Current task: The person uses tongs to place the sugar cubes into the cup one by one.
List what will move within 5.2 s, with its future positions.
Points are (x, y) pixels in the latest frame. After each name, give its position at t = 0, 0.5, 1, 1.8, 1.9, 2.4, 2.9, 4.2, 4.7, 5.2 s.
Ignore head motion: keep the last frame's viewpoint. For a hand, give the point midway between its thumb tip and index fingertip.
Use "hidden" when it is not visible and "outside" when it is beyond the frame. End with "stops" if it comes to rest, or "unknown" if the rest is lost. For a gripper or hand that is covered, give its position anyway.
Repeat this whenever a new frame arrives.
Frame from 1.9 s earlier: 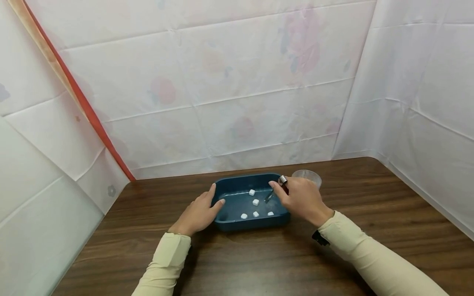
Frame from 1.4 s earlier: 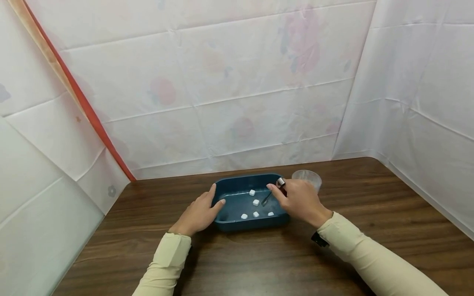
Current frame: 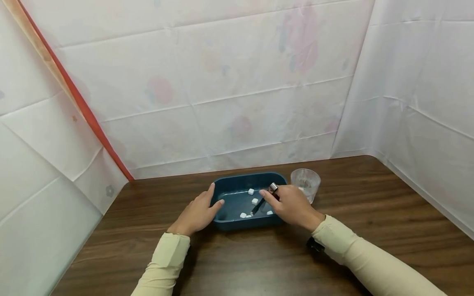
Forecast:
white sugar cube: (250, 215) (248, 215) (248, 215) (250, 212) (250, 211) (251, 209) stops

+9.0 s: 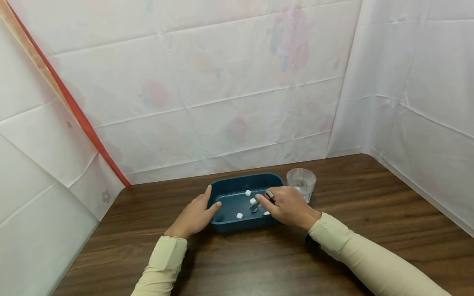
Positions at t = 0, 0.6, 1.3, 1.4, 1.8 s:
small metal tongs: (261, 201) (264, 199) (267, 192) (270, 190) (278, 181)
white sugar cube: (254, 207) (257, 208) (259, 204) (261, 202) (267, 196)
right hand: (260, 205) (263, 200) (270, 191) (273, 189) (277, 181)

